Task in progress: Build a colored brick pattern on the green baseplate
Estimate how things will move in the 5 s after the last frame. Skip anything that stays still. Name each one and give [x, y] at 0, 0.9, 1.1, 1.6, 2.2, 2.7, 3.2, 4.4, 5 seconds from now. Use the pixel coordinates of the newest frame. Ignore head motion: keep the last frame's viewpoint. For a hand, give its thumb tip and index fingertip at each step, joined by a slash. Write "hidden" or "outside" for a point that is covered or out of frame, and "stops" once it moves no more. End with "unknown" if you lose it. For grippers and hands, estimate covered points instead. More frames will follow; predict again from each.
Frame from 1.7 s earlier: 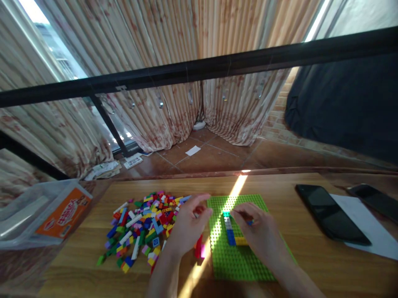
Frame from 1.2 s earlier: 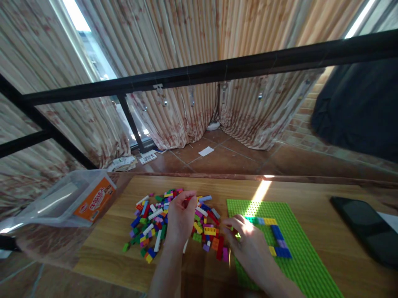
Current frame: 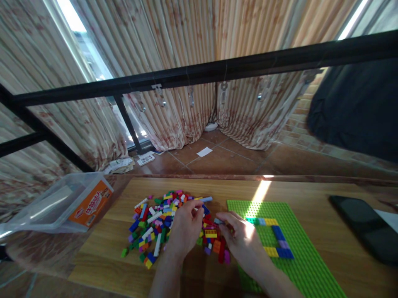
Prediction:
long light blue brick: [206, 199] [206, 199] [206, 199] [207, 199] [244, 210] [263, 220] [265, 224] stops
left hand: [201, 209]/[205, 205] [189, 210]/[197, 202] [193, 207]/[199, 197] [202, 201]/[204, 200] [235, 209]/[240, 217] [257, 213]/[257, 227] [257, 214]/[257, 226] [252, 222]/[251, 224] [251, 222]/[251, 223]
right hand: [224, 225]/[216, 218] [223, 228]/[216, 226] [225, 226]/[218, 225] [228, 231]/[219, 231] [257, 215]/[251, 207] [271, 223]/[263, 215] [277, 226]/[269, 227] [275, 220]/[273, 222] [275, 221]/[272, 221]

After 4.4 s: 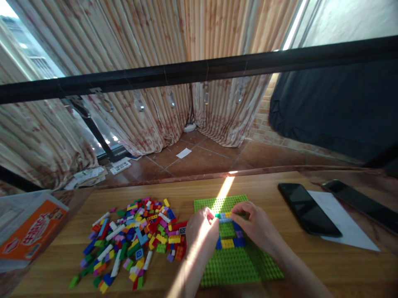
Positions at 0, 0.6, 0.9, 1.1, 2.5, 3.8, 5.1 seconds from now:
long thin red brick: hidden hidden hidden hidden hidden [208, 227] [227, 237]
left hand: [214, 220]/[214, 222] [214, 220]/[214, 221] [214, 219]/[213, 221] [214, 220]/[214, 222] [166, 207]/[170, 209] [203, 222]/[209, 222] [219, 232]/[222, 238]
right hand: [234, 215]/[232, 216] [234, 216]/[232, 216] [233, 216]/[231, 216] [233, 216]/[230, 217] [198, 229]/[190, 228] [215, 226]/[210, 227] [235, 230]/[233, 239]

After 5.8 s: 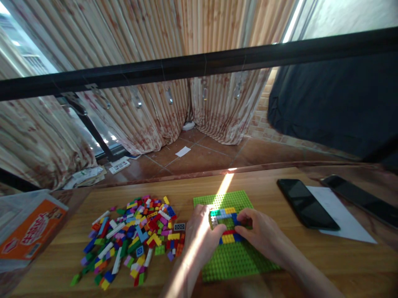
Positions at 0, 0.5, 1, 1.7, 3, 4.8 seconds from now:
left hand: [222, 226]/[216, 210] [224, 230]/[217, 211] [224, 229]/[216, 208] [224, 230]/[218, 213] [142, 214]/[146, 211] [107, 233]/[118, 222]
right hand: [239, 227]/[238, 222] [239, 227]/[237, 223] [239, 227]/[239, 224] [239, 228]/[238, 223] [234, 237]/[222, 211] unknown

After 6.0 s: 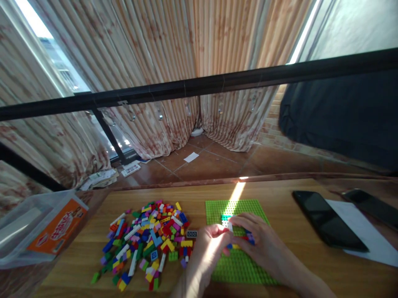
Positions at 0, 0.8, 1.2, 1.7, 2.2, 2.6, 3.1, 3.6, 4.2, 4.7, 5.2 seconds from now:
left hand: [232, 230]/[233, 240] [222, 230]/[224, 230] [221, 231]/[225, 230] [222, 231]/[225, 229] [224, 231]/[224, 230] [223, 233]/[224, 229] [223, 233]/[224, 230] [224, 233]/[229, 230] [226, 232]/[232, 230] [224, 232]/[230, 232] [224, 232]/[229, 233]
right hand: [232, 235]/[227, 224] [234, 238]/[228, 225] [236, 239]/[230, 222] [238, 231]/[235, 236] stops

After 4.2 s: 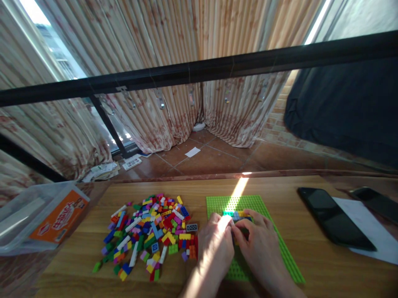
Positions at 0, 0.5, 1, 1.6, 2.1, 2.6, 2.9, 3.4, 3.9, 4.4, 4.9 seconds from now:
left hand: [228, 226]/[234, 225] [226, 227]/[232, 227] [225, 227]/[231, 228] [225, 227]/[231, 227] [226, 228]/[230, 226] [226, 230]/[231, 224] [225, 228]/[231, 222] [224, 226]/[228, 219] [225, 226]/[230, 221] [225, 226]/[230, 222] [227, 226]/[225, 216]
right hand: [237, 226]/[236, 230] [236, 223]/[237, 232] [235, 224]/[236, 231] [234, 225]/[237, 235] [239, 225]/[235, 230] [238, 225]/[235, 231] [238, 225]/[234, 231] [237, 217]/[235, 224] [235, 218]/[235, 224] [234, 219]/[234, 225] [244, 207]/[240, 212]

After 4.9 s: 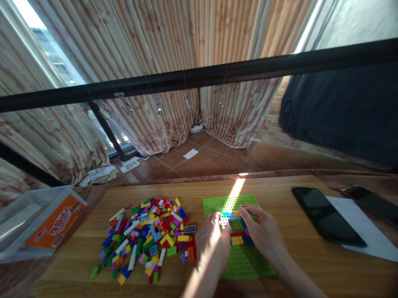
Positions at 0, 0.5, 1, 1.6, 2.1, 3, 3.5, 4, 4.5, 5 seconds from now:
thin pale gray-white brick: hidden hidden hidden hidden hidden [228, 226] [239, 223] [242, 224] stops
left hand: [224, 227]/[223, 217] [225, 228]/[222, 217] [203, 210]/[204, 204] [113, 252]/[122, 245] [121, 250]/[125, 249] [239, 229]/[235, 226] [235, 230]/[241, 231] [244, 235]/[255, 238] [244, 237]/[254, 238] [248, 239]/[255, 237]
right hand: [241, 208]/[237, 213] [252, 203]/[249, 206] [239, 207]/[236, 209] [198, 246]/[194, 245] [191, 243]/[187, 244] [238, 235]/[234, 226] [243, 228]/[239, 220] [245, 228]/[240, 219] [250, 219]/[246, 222] [247, 221]/[244, 227]

